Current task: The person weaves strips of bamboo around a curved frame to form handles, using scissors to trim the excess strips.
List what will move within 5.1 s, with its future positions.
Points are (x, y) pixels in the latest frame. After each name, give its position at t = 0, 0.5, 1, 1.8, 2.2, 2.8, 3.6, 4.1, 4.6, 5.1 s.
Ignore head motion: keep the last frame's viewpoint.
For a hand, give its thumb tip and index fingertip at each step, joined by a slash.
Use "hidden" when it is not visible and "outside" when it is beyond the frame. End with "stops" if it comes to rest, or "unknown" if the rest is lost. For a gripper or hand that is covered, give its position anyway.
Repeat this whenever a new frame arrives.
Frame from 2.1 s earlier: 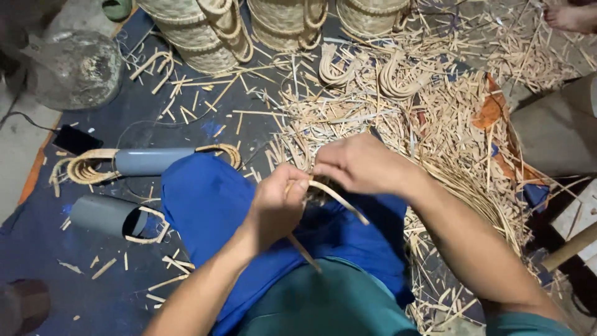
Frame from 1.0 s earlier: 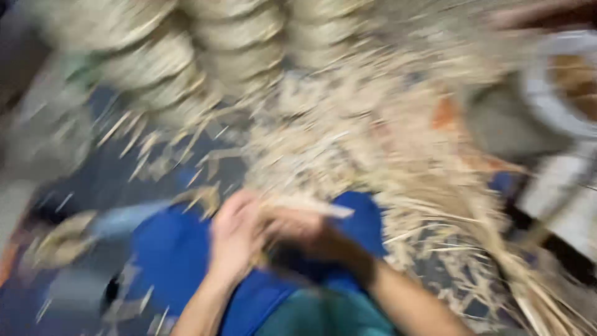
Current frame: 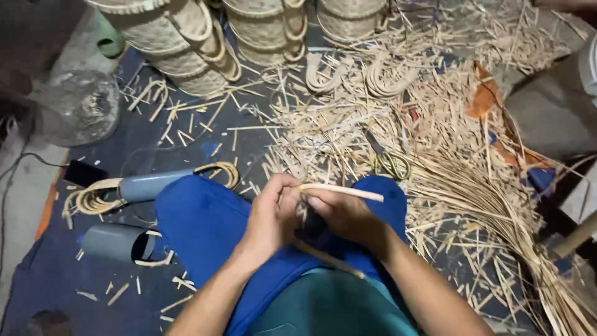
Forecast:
U-shaped bamboo handle frame: (319, 188) (323, 198) (314, 176) (316, 169) (312, 153) (310, 158) (323, 174) (303, 180) (316, 165) (315, 167)
thin bamboo wrapping strip: (301, 191) (304, 190) (295, 187) (304, 182) (309, 180) (327, 172) (312, 185) (305, 175) (305, 181) (299, 174)
left hand: (296, 191)/(300, 189) (296, 194)/(296, 194) (287, 182)/(292, 176) (294, 183)/(299, 173) (288, 174)/(290, 158) (282, 173)/(285, 158) (294, 178)/(303, 170) (291, 184)/(298, 173) (289, 176)/(296, 166) (290, 180)/(297, 172)
right hand: (316, 205)/(308, 194) (323, 184)/(319, 175) (307, 212)/(305, 211) (329, 203)/(322, 189) (330, 200)/(330, 196) (352, 187)/(355, 178) (321, 195)/(323, 199) (325, 190)/(322, 181) (318, 195)/(313, 189) (323, 183)/(323, 182)

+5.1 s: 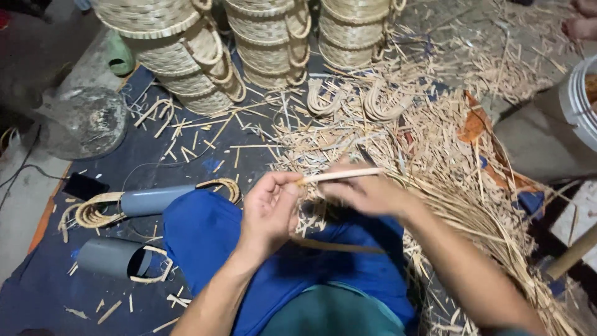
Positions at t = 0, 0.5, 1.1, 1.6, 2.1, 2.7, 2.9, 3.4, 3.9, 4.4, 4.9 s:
U-shaped bamboo handle frame: (319, 177) (322, 179) (313, 190) (318, 192) (327, 199) (333, 200) (328, 211) (331, 187) (320, 187) (338, 214) (323, 186)
thin bamboo wrapping strip: (303, 184) (317, 197) (318, 189) (299, 197) (312, 197) (320, 200) (320, 204) (322, 203) (311, 199) (328, 205) (315, 206)
left hand: (295, 189)/(302, 182) (298, 185)/(307, 177) (300, 192)/(305, 185) (307, 199)/(307, 190) (309, 204)/(315, 195) (312, 204)/(321, 195) (315, 212)/(317, 209) (314, 204)/(313, 196) (301, 198)/(302, 189) (315, 217)/(320, 216) (304, 204)/(308, 191)
right hand: (326, 193)/(325, 192) (332, 211)/(327, 218) (332, 200)/(335, 195) (319, 200)/(312, 199) (334, 197)/(325, 181) (328, 203)/(325, 203) (336, 195)/(331, 184) (324, 216)/(331, 212) (322, 207)/(314, 208) (336, 201)/(334, 192) (324, 225)/(326, 217)

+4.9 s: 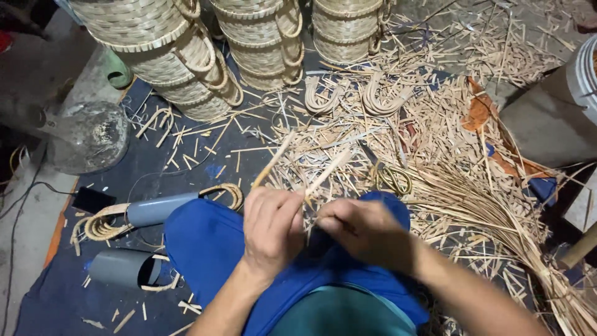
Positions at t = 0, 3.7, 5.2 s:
U-shaped bamboo handle frame: (315, 185) (267, 110) (148, 108)
thin bamboo wrapping strip: (310, 205) (291, 142) (267, 151)
left hand: (298, 204)/(301, 191) (248, 132)/(249, 123) (136, 130)/(137, 117)
right hand: (321, 224)/(323, 216) (579, 152)/(594, 112) (395, 192)/(391, 197)

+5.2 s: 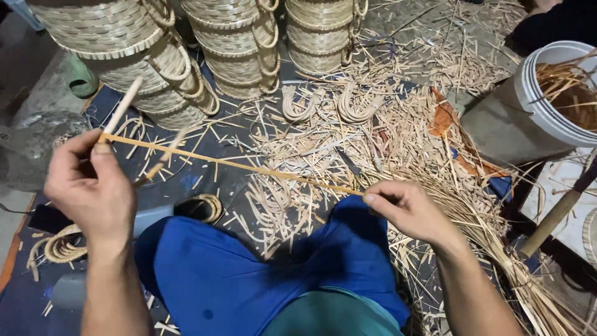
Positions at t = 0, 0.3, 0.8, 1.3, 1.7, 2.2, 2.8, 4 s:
U-shaped bamboo handle frame: (112, 126) (103, 122) (166, 137) (241, 156) (242, 227) (251, 240) (259, 246) (261, 256)
thin bamboo wrapping strip: (243, 166) (243, 168) (241, 209) (300, 203) (309, 165) (314, 159) (277, 170) (293, 177)
gold-handled scissors: (357, 172) (357, 172) (357, 172) (357, 172) (357, 172) (356, 168) (408, 168) (328, 220)
left hand: (99, 150)/(100, 136) (89, 148)/(91, 135) (158, 155)/(155, 149) (229, 172)/(230, 162) (236, 187)/(237, 183) (250, 195)/(254, 192) (254, 199)/(258, 195) (265, 207)/(269, 205)
right hand: (368, 199)/(364, 205) (390, 210)/(386, 213) (380, 236)/(377, 236) (370, 193)/(371, 194) (363, 191)/(365, 190) (362, 188)/(374, 174) (411, 191)/(422, 163) (327, 235)/(328, 241)

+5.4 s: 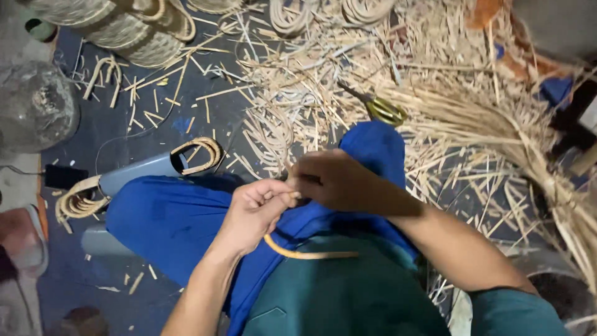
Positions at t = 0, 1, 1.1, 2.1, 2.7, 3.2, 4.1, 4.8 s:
U-shaped bamboo handle frame: (280, 251) (288, 256) (292, 258) (287, 259) stops
thin bamboo wrapping strip: (295, 194) (301, 194) (302, 191) (304, 206) (302, 208) (298, 213) (297, 210) (302, 213)
left hand: (288, 199)/(294, 195) (288, 207)/(295, 199) (291, 208)/(298, 199) (288, 214)/(293, 204) (287, 214)/(294, 206) (287, 214)/(292, 209) (290, 215)/(296, 208) (290, 220)/(298, 210)
right hand: (291, 186)/(294, 181) (309, 205)/(309, 194) (306, 199)/(316, 196) (317, 202)/(315, 201) (314, 206)/(311, 203) (305, 227)/(295, 202) (305, 200)/(309, 199) (316, 227)/(316, 211)

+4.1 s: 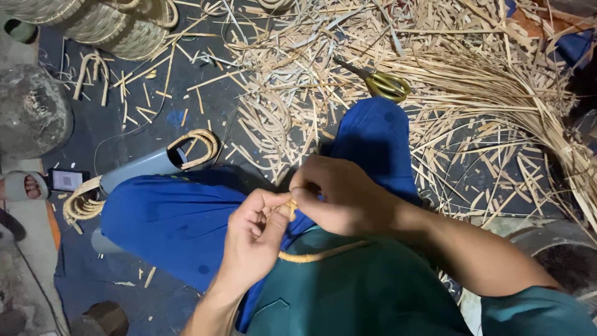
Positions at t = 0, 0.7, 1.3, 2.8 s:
U-shaped bamboo handle frame: (287, 257) (284, 260) (286, 264) (273, 206)
left hand: (285, 211)/(291, 203) (285, 218)/(292, 207) (288, 221)/(295, 214) (275, 212)/(274, 196)
right hand: (298, 196)/(302, 195) (308, 228)/(307, 211) (296, 206)/(306, 201) (297, 196)/(299, 201)

